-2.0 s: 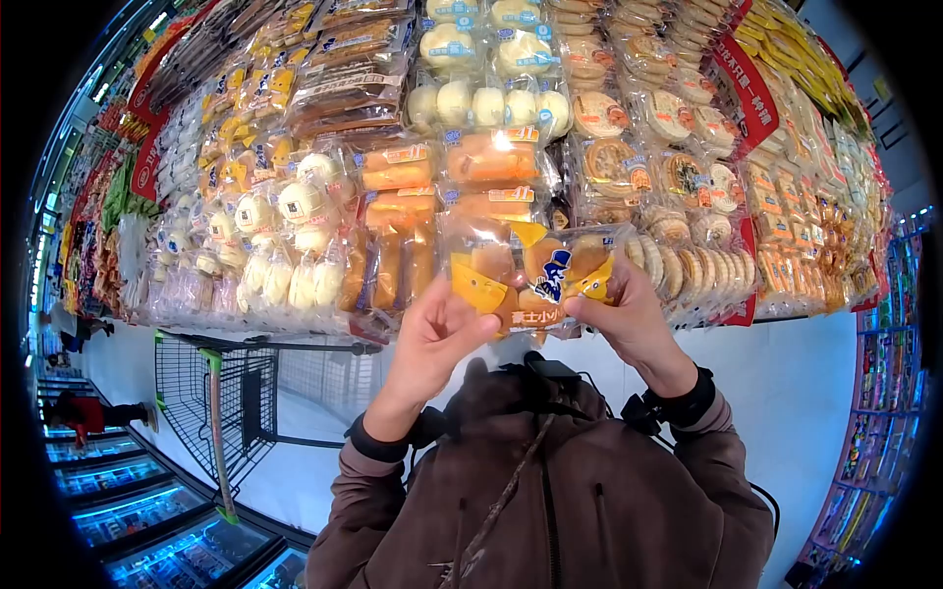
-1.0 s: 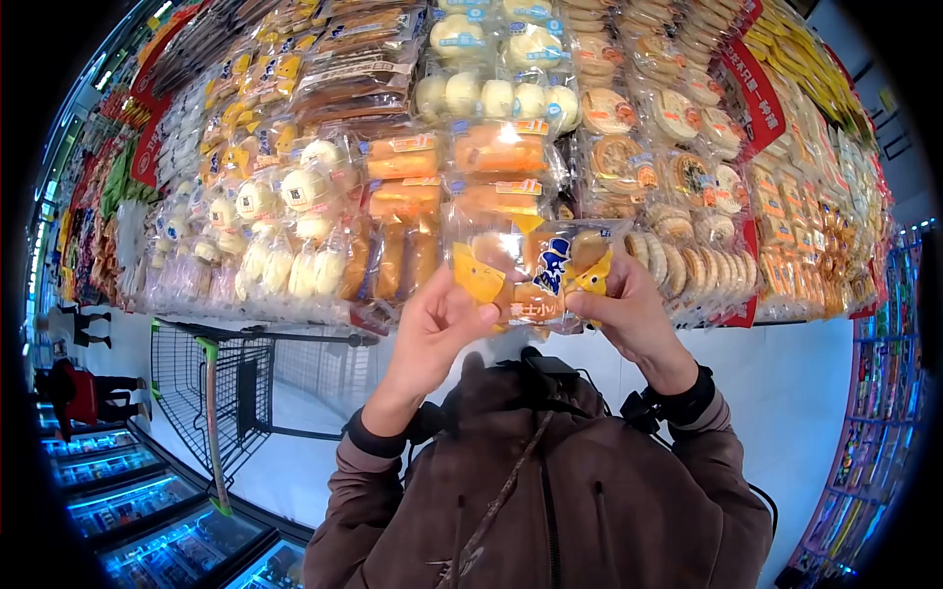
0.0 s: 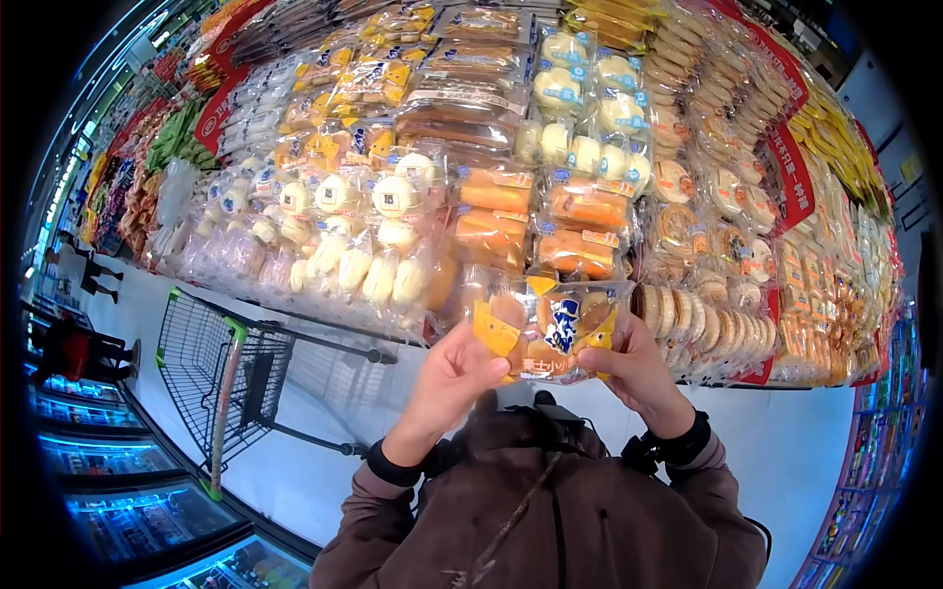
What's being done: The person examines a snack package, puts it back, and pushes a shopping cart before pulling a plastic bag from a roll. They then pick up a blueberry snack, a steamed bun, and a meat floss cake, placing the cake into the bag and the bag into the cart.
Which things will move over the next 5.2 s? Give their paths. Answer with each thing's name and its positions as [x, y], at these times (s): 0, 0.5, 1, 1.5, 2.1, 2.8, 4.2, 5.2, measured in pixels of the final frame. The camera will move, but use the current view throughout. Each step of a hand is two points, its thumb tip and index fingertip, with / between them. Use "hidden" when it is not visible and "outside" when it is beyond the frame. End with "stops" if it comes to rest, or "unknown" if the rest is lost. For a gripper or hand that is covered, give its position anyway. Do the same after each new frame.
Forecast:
yellow mini bread package: [547, 324] [483, 361] [497, 411] [495, 514] [412, 537] [272, 343] [273, 139] [334, 27]
left hand: [500, 366]/[500, 323] [469, 397]/[468, 347] [482, 436]/[486, 390] [451, 488]/[477, 479] [363, 503]/[393, 489] [258, 326]/[279, 332] [245, 142]/[265, 152] [310, 23]/[324, 24]
right hand: [578, 358]/[573, 312] [523, 383]/[528, 347] [572, 411]/[552, 399] [578, 507]/[551, 489] [487, 529]/[469, 495] [329, 357]/[324, 340] [368, 205]/[384, 193] [340, 188]/[341, 194]

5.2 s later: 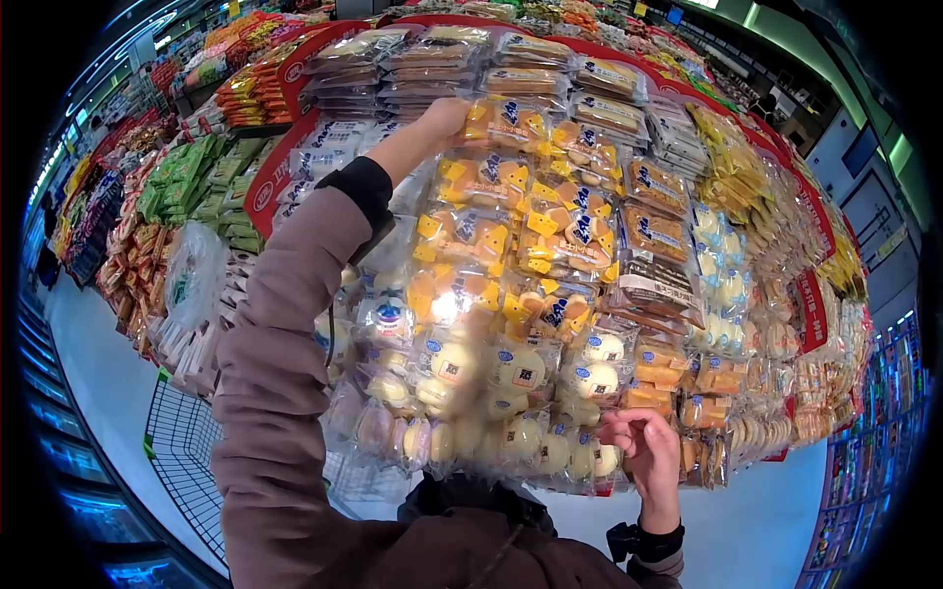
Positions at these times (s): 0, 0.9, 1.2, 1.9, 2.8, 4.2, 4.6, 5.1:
left hand: [472, 101]/[483, 109] [471, 110]/[457, 111] [468, 118]/[452, 120] [517, 145]/[542, 121] [459, 208]/[490, 174] [466, 213]/[492, 176] [444, 233]/[450, 175] [307, 386]/[281, 340]
right hand: [651, 423]/[622, 414] [657, 419]/[619, 414] [654, 418]/[617, 413] [647, 420]/[609, 416] [645, 422]/[609, 417] [686, 450]/[652, 438] [704, 453]/[679, 425] [688, 458]/[655, 433]

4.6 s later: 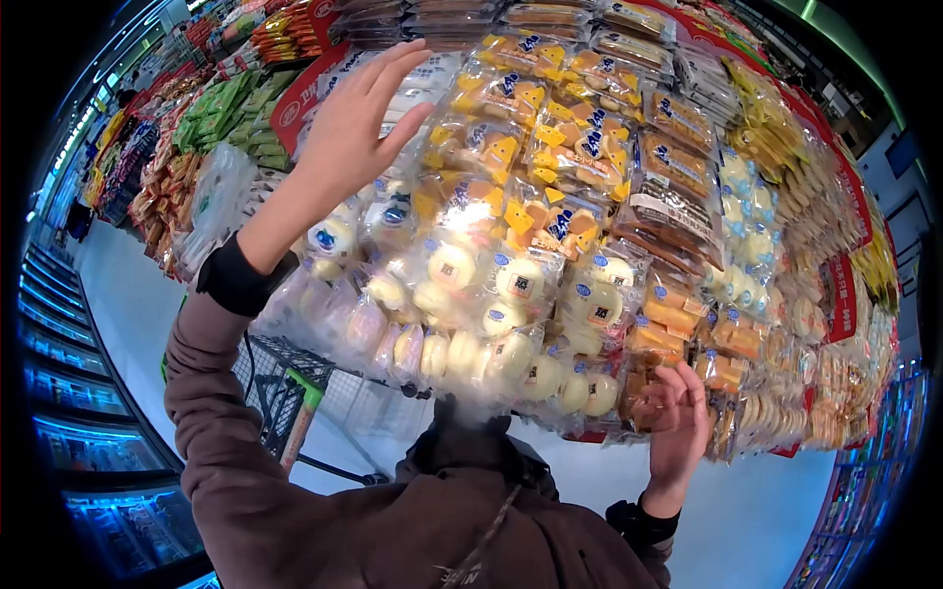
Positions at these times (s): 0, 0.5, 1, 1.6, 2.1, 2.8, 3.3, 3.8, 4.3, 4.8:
shopping cart with green corners: [280, 401] [280, 401] [280, 401] [218, 433] [216, 423] [207, 394] [191, 381] [175, 366] [169, 353] [167, 357]
left hand: [425, 107]/[430, 56] [285, 246]/[267, 199] [209, 392]/[191, 361] [280, 496]/[257, 471] [282, 488]/[274, 494] [272, 467]/[269, 465] [241, 444]/[239, 446] [212, 418]/[212, 421] [207, 403]/[202, 401] [223, 357]/[209, 344]
right hand: [706, 400]/[683, 364] [687, 402]/[653, 367] [524, 498]/[487, 461] [352, 474]/[341, 458] [301, 446]/[294, 436] [287, 420]/[285, 416] [254, 398]/[253, 396] [222, 372]/[221, 370] [207, 366]/[204, 360] [248, 224]/[250, 203]

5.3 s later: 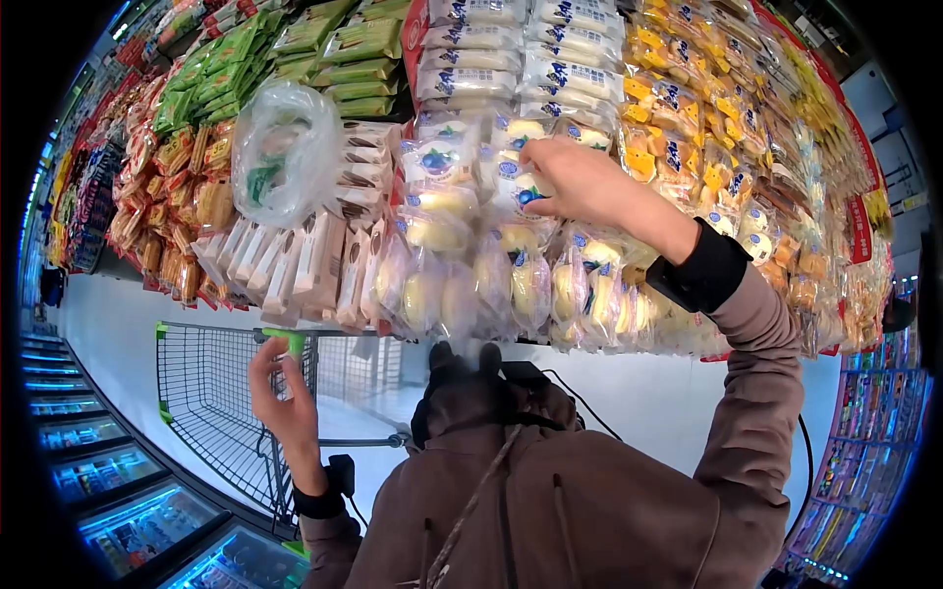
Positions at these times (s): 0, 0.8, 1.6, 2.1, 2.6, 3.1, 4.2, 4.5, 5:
blueberry cake packet: [523, 188] [526, 193] [463, 189] [470, 198] [470, 199] [465, 188] [470, 221] [480, 219] [490, 243]
left hand: [288, 359]/[275, 338] [387, 250]/[387, 214] [422, 219]/[429, 172] [405, 198]/[441, 192] [388, 197]/[433, 193] [388, 198]/[431, 192] [420, 216]/[440, 193] [415, 212]/[448, 203] [424, 254]/[451, 228]
right hand: [533, 208]/[530, 164] [529, 213]/[532, 166] [483, 209]/[468, 143] [520, 180]/[494, 190] [533, 180]/[496, 188] [513, 189]/[484, 196] [517, 203]/[496, 204] [535, 178]/[512, 215] [545, 197]/[531, 235]

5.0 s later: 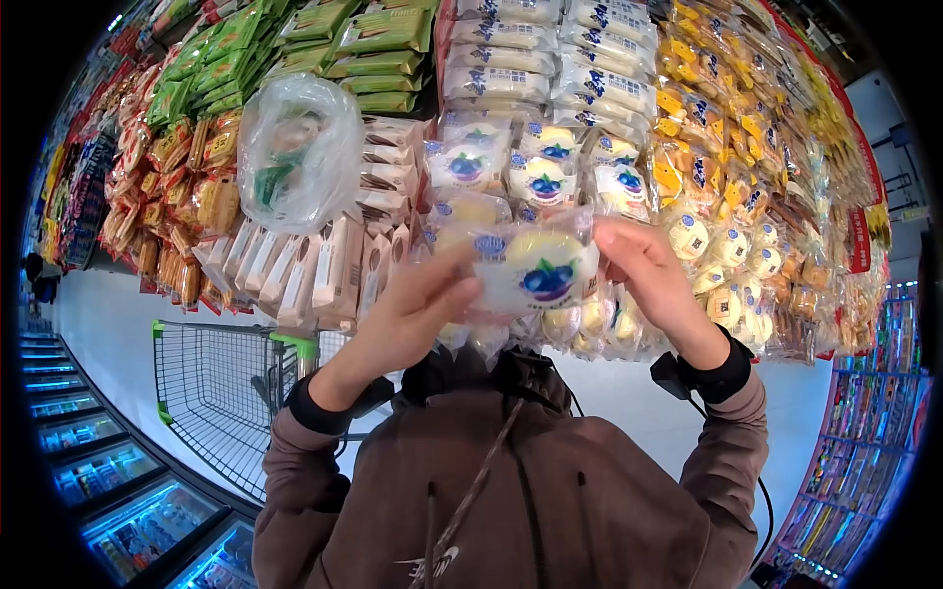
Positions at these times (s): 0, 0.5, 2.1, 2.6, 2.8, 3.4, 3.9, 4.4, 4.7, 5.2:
shopping cart with green corners: [225, 406] [225, 406] [225, 406] [225, 406] [225, 406] [225, 406] [225, 406] [225, 406] [225, 406] [245, 460]
blueberry cake packet: [538, 268] [558, 326] [552, 201] [551, 208] stops
left hand: [472, 280]/[497, 250] [500, 356]/[552, 312] unknown
right hand: [601, 228]/[579, 263] [583, 342]/[562, 280] [562, 201]/[557, 174] [563, 197]/[534, 170] [560, 198]/[535, 171] [651, 294]/[647, 245] [654, 339]/[656, 303] [654, 344]/[656, 320] [642, 354]/[637, 332] [549, 458]/[528, 469]

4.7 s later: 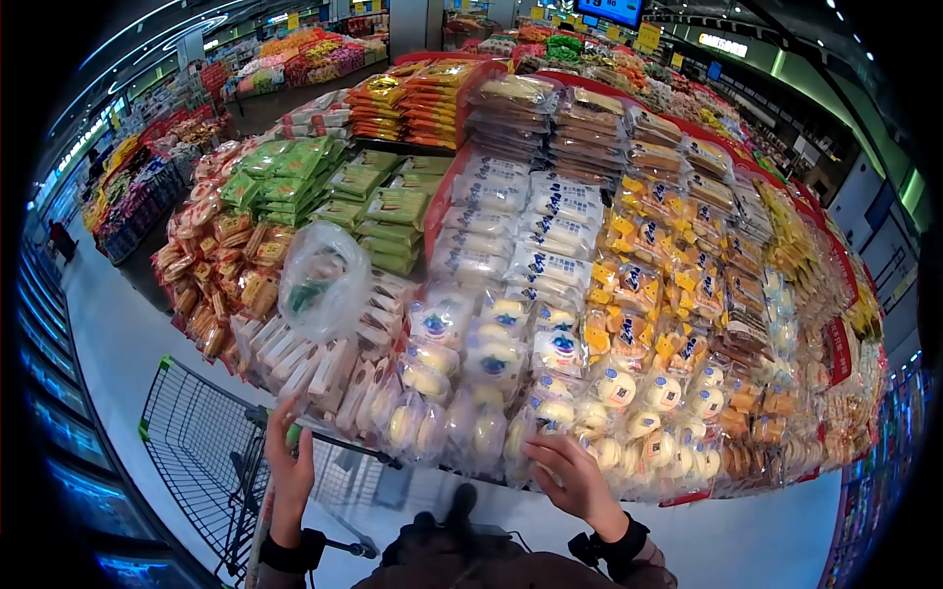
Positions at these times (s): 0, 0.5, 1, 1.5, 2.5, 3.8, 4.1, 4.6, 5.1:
shopping cart with green corners: [215, 456] [210, 488] [213, 496] [246, 523] outside outside outside outside outside
white steamed bun packet: [642, 426] [642, 426] [642, 426] [642, 426] [642, 426] [642, 426] [649, 426] [679, 455] [642, 532]
left hand: [306, 432]/[293, 401] [272, 504]/[251, 488] [271, 521]/[261, 526] [305, 548]/[295, 555] outside outside outside outside [656, 585]/[653, 557]
right hand: [541, 471]/[529, 448] [454, 541]/[429, 538] [430, 566]/[416, 561] [502, 557]/[493, 551] outside/[554, 588] [680, 489]/[675, 481] [686, 477]/[681, 470] [734, 487]/[738, 488] [705, 542]/[705, 545]

